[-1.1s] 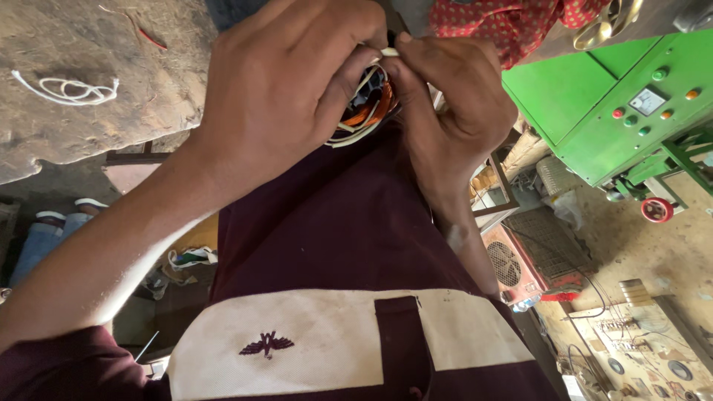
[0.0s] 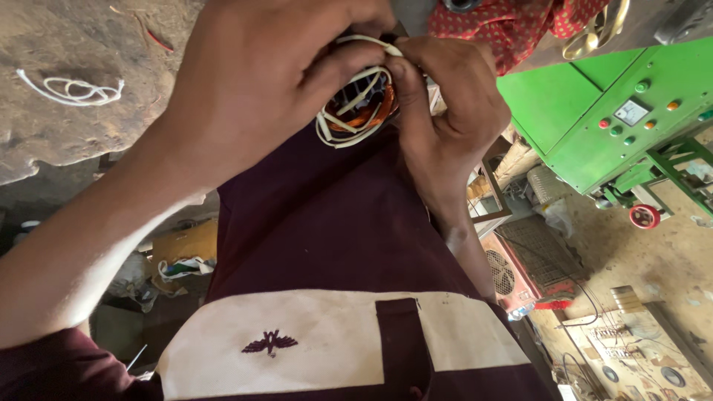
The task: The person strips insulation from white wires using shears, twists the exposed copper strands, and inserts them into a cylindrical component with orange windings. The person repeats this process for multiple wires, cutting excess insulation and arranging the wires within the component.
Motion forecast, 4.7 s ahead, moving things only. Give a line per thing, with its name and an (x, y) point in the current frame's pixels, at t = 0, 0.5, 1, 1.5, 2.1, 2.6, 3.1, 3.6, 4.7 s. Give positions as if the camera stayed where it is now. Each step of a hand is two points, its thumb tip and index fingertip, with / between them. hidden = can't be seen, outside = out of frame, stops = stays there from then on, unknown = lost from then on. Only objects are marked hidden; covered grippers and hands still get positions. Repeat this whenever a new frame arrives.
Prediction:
motor stator with orange windings and cream leads: (354, 102) (354, 101) (354, 103) (357, 106) (376, 2) outside outside outside (362, 68)
left hand: (367, 67)/(361, 43) (356, 54)/(356, 44) (354, 64)/(362, 45) (368, 55)/(370, 42) outside unknown
right hand: (394, 56)/(406, 47) (389, 58)/(401, 48) (383, 65)/(402, 46) (389, 62)/(401, 49) outside unknown

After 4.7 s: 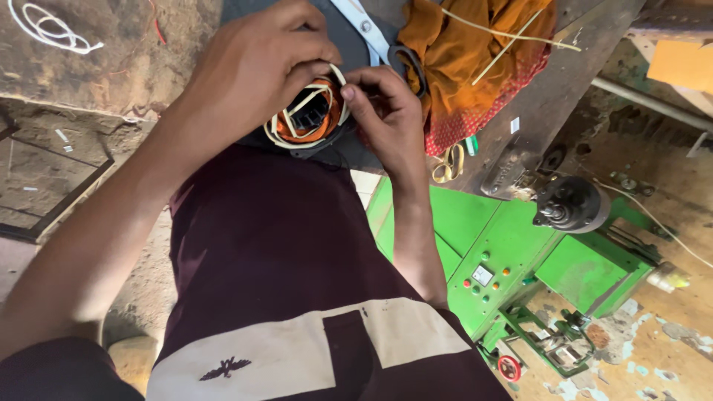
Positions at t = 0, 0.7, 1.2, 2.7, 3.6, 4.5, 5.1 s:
motor stator with orange windings and cream leads: (305, 111) (306, 106) (306, 106) (306, 106) (306, 106) (306, 106) (303, 97)
left hand: (324, 66)/(330, 48) (358, 175)/(334, 165) (351, 130)/(332, 135) (358, 134)/(329, 124) (355, 156)/(327, 153) (327, 90)/(314, 89) (349, 118)/(337, 98)
right hand: (348, 92)/(348, 86) (377, 86)/(360, 64) (367, 73)/(360, 72) (343, 92)/(331, 109) (343, 109)/(334, 111) (334, 36)/(322, 43) (346, 44)/(330, 31)

